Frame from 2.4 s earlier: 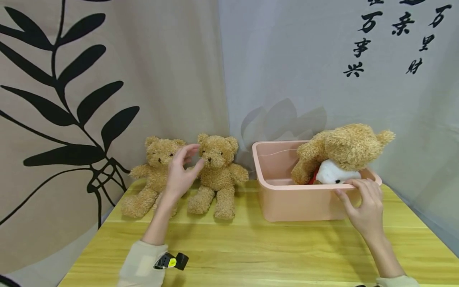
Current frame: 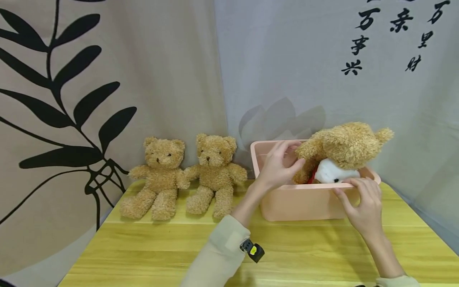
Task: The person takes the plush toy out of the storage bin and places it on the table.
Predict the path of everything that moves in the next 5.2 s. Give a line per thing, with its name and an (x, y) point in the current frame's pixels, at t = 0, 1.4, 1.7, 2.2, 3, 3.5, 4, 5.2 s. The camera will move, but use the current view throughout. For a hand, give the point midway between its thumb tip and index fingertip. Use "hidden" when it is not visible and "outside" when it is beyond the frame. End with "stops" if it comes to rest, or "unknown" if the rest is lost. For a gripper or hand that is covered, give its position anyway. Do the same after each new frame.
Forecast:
tan teddy bear: (336, 148) (338, 147) (335, 148) (318, 146) (297, 161) (302, 165) (304, 164) (300, 159)
left hand: (298, 152) (325, 137) (318, 133) (297, 125) (274, 145) (285, 160) (305, 163) (297, 156)

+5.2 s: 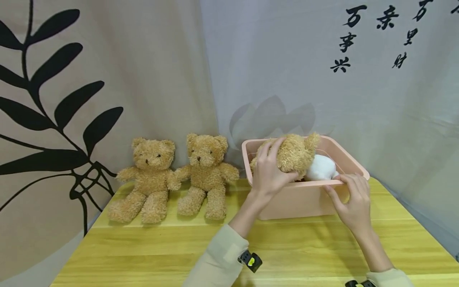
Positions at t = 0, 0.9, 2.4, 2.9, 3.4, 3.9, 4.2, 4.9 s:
tan teddy bear: (291, 158) (279, 137) (214, 134) (195, 144) (180, 155) (165, 168) (154, 175) (131, 196)
left hand: (288, 155) (265, 133) (184, 127) (154, 134) (141, 140) (127, 148) (114, 152) (97, 163)

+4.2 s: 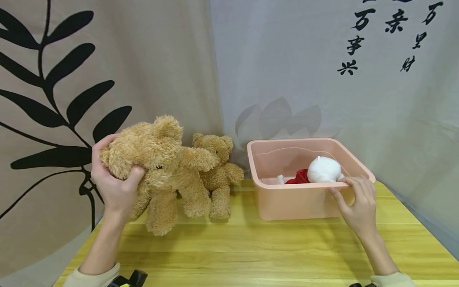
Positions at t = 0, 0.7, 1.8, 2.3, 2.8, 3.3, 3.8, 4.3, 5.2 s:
tan teddy bear: (162, 173) (139, 193) (131, 222) (132, 228) (129, 232) (125, 234) (124, 232) (124, 232) (120, 235)
left hand: (125, 149) (107, 160) (119, 179) (131, 181) (129, 189) (124, 191) (124, 188) (123, 185) (121, 171)

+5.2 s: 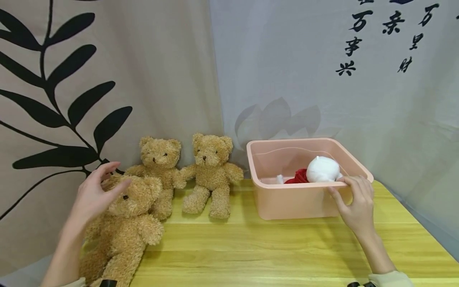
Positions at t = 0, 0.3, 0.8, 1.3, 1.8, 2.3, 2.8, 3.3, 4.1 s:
left hand: (121, 170) (128, 167) (147, 163) (167, 160) (185, 158) (211, 160) (236, 159) (260, 158) (291, 154)

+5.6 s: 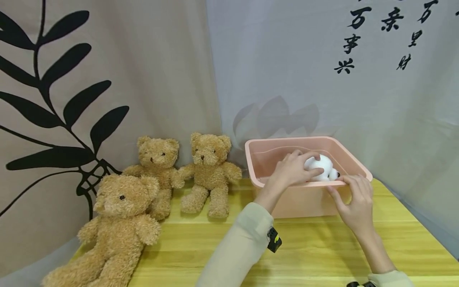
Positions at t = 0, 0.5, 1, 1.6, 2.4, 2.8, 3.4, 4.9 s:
white plush dog in red shirt: (314, 170) (310, 169) (307, 169) (305, 170) (304, 168) (303, 164) (299, 158) (260, 143)
left hand: (317, 164) (307, 160) (308, 159) (305, 162) (302, 156) (298, 151) (291, 142) (246, 125)

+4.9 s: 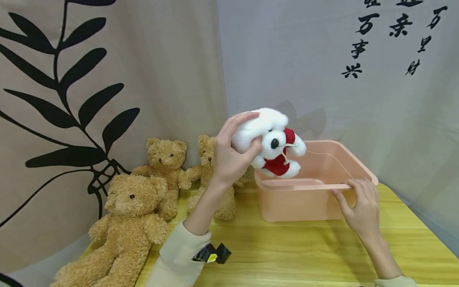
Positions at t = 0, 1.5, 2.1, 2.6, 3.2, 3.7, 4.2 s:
white plush dog in red shirt: (269, 144) (221, 185) (210, 209) (202, 231) (202, 233) (199, 235) (198, 236)
left hand: (255, 127) (211, 164) (205, 190) (199, 217) (200, 213) (194, 217) (194, 217)

